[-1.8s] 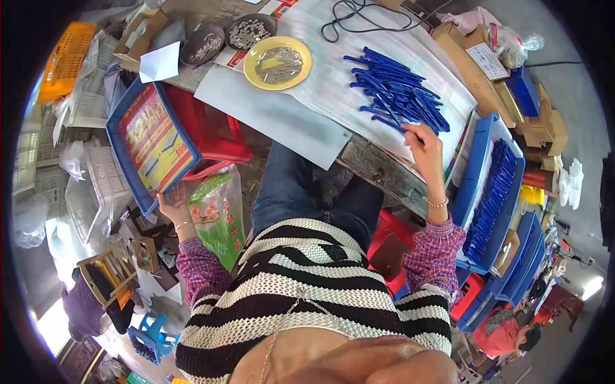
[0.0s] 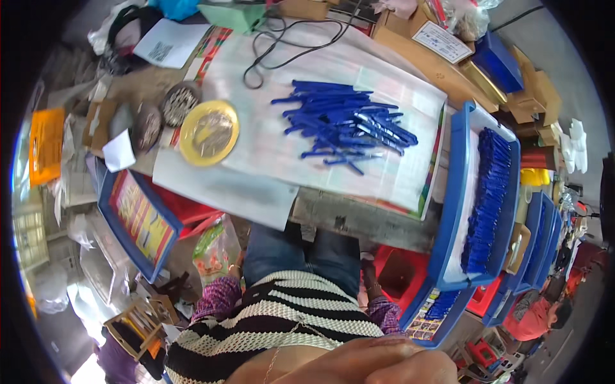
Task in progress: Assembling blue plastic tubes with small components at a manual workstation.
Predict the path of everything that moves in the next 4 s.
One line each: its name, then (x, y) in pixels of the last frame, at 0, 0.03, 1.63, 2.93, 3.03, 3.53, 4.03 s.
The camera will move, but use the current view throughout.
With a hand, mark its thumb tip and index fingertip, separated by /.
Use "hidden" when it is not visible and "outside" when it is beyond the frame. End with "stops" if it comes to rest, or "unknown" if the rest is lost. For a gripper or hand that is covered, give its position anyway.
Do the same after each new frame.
left hand: (258, 263)/(260, 259) (257, 264)/(259, 259) (257, 212)/(262, 204) (272, 212)/(273, 198) (274, 213)/(274, 199) (280, 217)/(281, 201) (274, 222)/(276, 208)
right hand: (364, 256)/(361, 253) (364, 255)/(361, 252) (377, 251)/(367, 247) (366, 225)/(374, 215) (358, 230)/(367, 217) (337, 307)/(321, 287) outside

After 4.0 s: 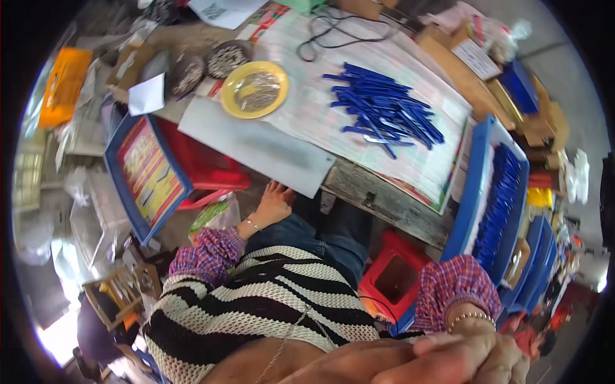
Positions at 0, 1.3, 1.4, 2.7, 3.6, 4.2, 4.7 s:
blue plastic tube: hidden (425, 127) (425, 127) (424, 137) (377, 208) (359, 215) (352, 205)
left hand: (290, 201)/(294, 188) (296, 201)/(300, 186) (296, 201)/(299, 185) (313, 236)/(316, 234) (264, 105)/(272, 93) (241, 92)/(239, 77) (259, 123)/(264, 67)
right hand: (536, 355)/(516, 363) (369, 308)/(363, 301) (368, 306)/(362, 300) (428, 141)/(431, 134) (368, 224)/(366, 217) (350, 223)/(347, 216) (346, 214)/(341, 207)

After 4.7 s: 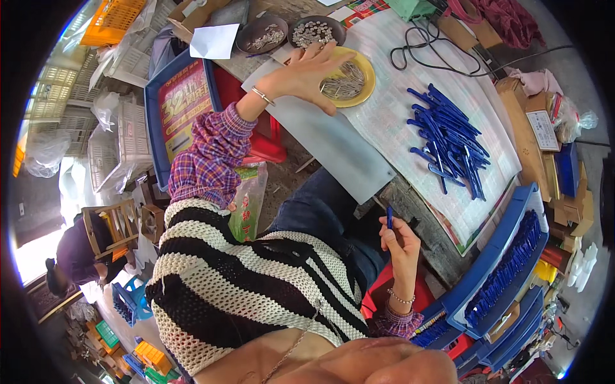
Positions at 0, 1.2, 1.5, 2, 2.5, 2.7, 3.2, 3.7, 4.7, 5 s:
blue plastic tube: (389, 219) (392, 225) (389, 227) (384, 223) (411, 232) (417, 194) (434, 166) (438, 169) (435, 168) (440, 171)
yellow plate of metal pins: (345, 78) (351, 83) (354, 87) (344, 81) (339, 82) (336, 80) (337, 83) (353, 87) (366, 92) (362, 94)
left hand: (329, 110)/(354, 57) (340, 118)/(375, 70) (343, 121)/(378, 73) (339, 106)/(371, 67) (316, 78)/(325, 56) (296, 69)/(297, 54) (313, 73)/(312, 62) (330, 81)/(327, 70) (338, 82)/(339, 76) (331, 81)/(332, 71)
right hand: (387, 229)/(383, 220) (386, 235)/(384, 226) (384, 236)/(381, 227) (387, 234)/(381, 225) (406, 230)/(403, 224) (416, 197)/(419, 191) (430, 162)/(439, 160) (434, 163)/(441, 161) (434, 163)/(439, 159) (436, 164)/(443, 163)

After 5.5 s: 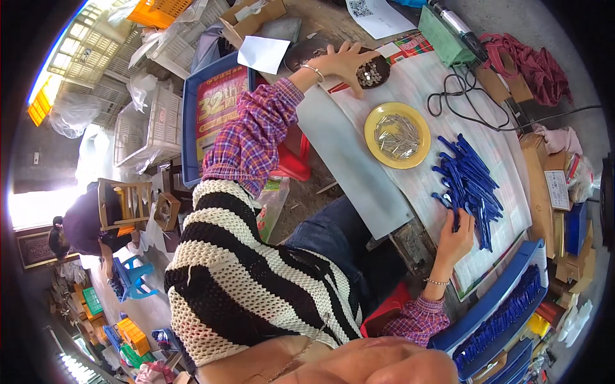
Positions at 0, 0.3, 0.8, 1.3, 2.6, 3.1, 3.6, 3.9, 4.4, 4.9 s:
blue plastic tube: (455, 217) (456, 217) (456, 216) (454, 216) (485, 242) (439, 276) (411, 275) (402, 268) (393, 270) (387, 287)
dark bowl of small metal parts: (307, 54) (307, 54) (313, 58) (320, 68) stops
thin metal pin: hidden hidden hidden hidden hidden hidden hidden hidden (407, 196) (395, 261)
left hand: (354, 95)/(379, 55) (359, 104)/(389, 64) (314, 86)/(337, 41) (313, 91)/(340, 51) (388, 140)/(393, 135) (392, 142)/(400, 134) (393, 139)/(396, 135) (388, 129)/(388, 126) (403, 185)/(408, 185) (396, 256)/(399, 253)
right hand: (453, 211)/(459, 211) (453, 211)/(460, 210) (452, 210)/(459, 209) (451, 210)/(458, 210) (481, 241)/(489, 238) (432, 281)/(436, 272) (404, 282)/(408, 272) (396, 278)/(401, 268) (385, 278)/(392, 266) (379, 294)/(388, 285)

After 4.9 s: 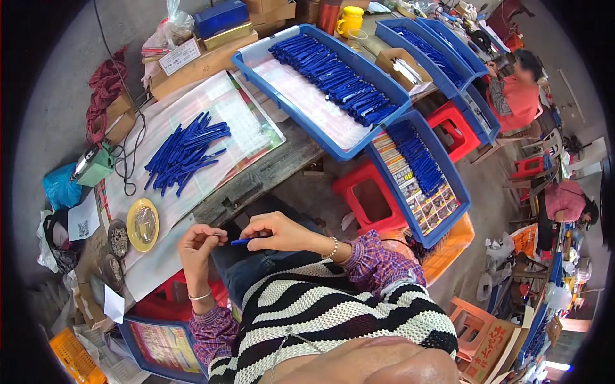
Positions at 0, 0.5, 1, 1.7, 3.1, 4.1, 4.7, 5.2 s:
blue plastic tube: (244, 241) (247, 246) (255, 237) (249, 225) (260, 211) (247, 226) (241, 225) (240, 228)
thin metal pin: (221, 235) (233, 242) (239, 243) (234, 225) hidden hidden (235, 226) (233, 233)
left hand: (215, 235)/(212, 233) (231, 243)/(227, 239) (233, 242)/(230, 240) (232, 227)/(230, 224) (255, 248)/(256, 234) (120, 271)/(116, 270) (112, 274)/(111, 272) (190, 222)/(193, 216)
right hand: (251, 249)/(244, 240) (255, 254)/(248, 242) (265, 240)/(258, 235) (254, 229)/(249, 226) (263, 214)/(259, 216) (248, 224)/(246, 228) (244, 223)/(242, 225) (246, 227)/(240, 221)

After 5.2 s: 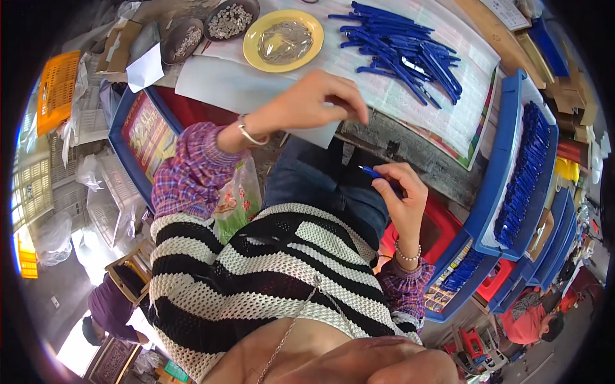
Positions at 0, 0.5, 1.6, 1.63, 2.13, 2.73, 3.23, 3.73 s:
blue plastic tube: (373, 174) (370, 175) hidden hidden (383, 170) (377, 167) (309, 117) (259, 105)
left hand: (348, 114)/(359, 114) (363, 162)/(372, 160) (366, 174)/(382, 172) (365, 174)/(382, 172) (370, 168)/(382, 159) (367, 173)/(374, 164) (303, 117)/(309, 114) (254, 107)/(260, 102)
right hand: (378, 180)/(381, 170) (374, 182)/(380, 173) (392, 175)/(393, 172) (393, 174)/(394, 172) (393, 175)/(394, 172) (380, 172)/(384, 169) (340, 139)/(338, 129) (285, 74)/(284, 63)

